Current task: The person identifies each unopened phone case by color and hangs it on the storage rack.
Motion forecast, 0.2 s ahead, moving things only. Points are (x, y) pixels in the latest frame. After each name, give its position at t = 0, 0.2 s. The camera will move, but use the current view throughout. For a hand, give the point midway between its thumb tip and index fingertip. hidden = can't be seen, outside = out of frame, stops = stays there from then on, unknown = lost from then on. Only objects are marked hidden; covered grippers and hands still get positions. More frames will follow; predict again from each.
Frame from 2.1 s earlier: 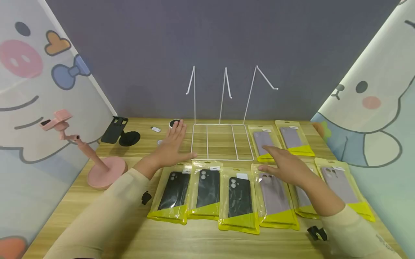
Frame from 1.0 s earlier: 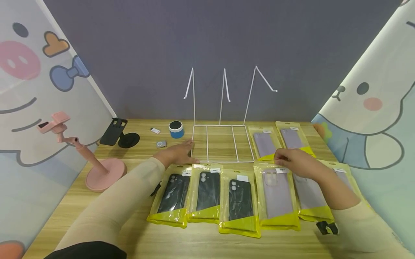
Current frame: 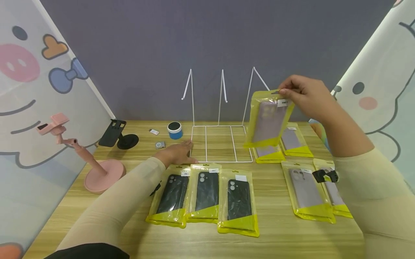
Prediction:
purple phone case in yellow pouch: (268, 120) (263, 112)

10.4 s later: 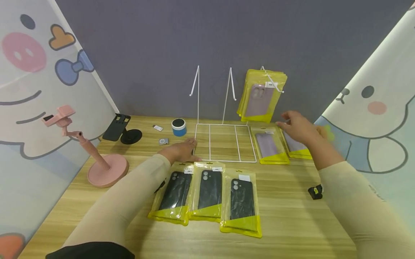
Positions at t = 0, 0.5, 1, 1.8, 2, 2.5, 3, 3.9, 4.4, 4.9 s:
purple phone case in yellow pouch: (268, 145) (271, 151) (274, 155) (274, 159) (275, 154) (278, 129) (272, 115) (263, 103) stops
purple phone case in yellow pouch: (296, 143) (296, 143) (296, 143) (296, 143) (296, 143) (296, 143) (296, 143) (296, 143) (296, 140) (297, 177)
right hand: (281, 117) (272, 153) (281, 137) (288, 138) (290, 132) (296, 106) (289, 89) (301, 97) (299, 150) (300, 173)

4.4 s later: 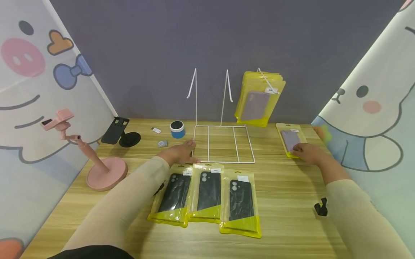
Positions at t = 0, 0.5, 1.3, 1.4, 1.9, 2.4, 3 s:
purple phone case in yellow pouch: (293, 140) (294, 177) (290, 169) (290, 165) (280, 133) (272, 120) (261, 106)
right hand: (296, 150) (297, 173) (307, 150) (305, 143) (297, 116) (289, 93) (283, 83)

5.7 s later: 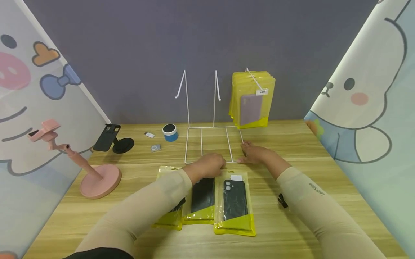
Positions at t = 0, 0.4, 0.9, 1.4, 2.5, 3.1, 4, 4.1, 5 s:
black phone case in yellow pouch: (235, 201) (236, 201) (217, 163) (180, 126) (186, 97) stops
black phone case in yellow pouch: (202, 194) (202, 194) (202, 194) (202, 194) (202, 194) (202, 194) (203, 194) (203, 193) (192, 149)
left hand: (222, 175) (225, 172) (206, 143) (161, 103) (169, 76) (165, 89) (190, 172) (188, 174) (174, 127)

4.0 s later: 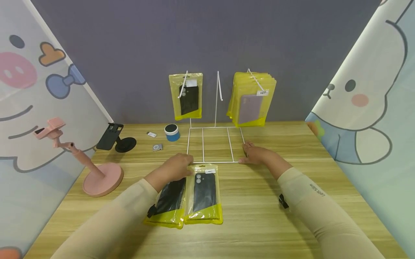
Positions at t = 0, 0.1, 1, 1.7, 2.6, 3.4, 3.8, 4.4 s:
black phone case in yellow pouch: (204, 194) (204, 193) (193, 148) (187, 122) (185, 118) (190, 104) (184, 102) (184, 102)
left hand: (191, 172) (190, 173) (176, 126) (165, 97) (164, 93) (170, 83) (162, 92) (168, 169)

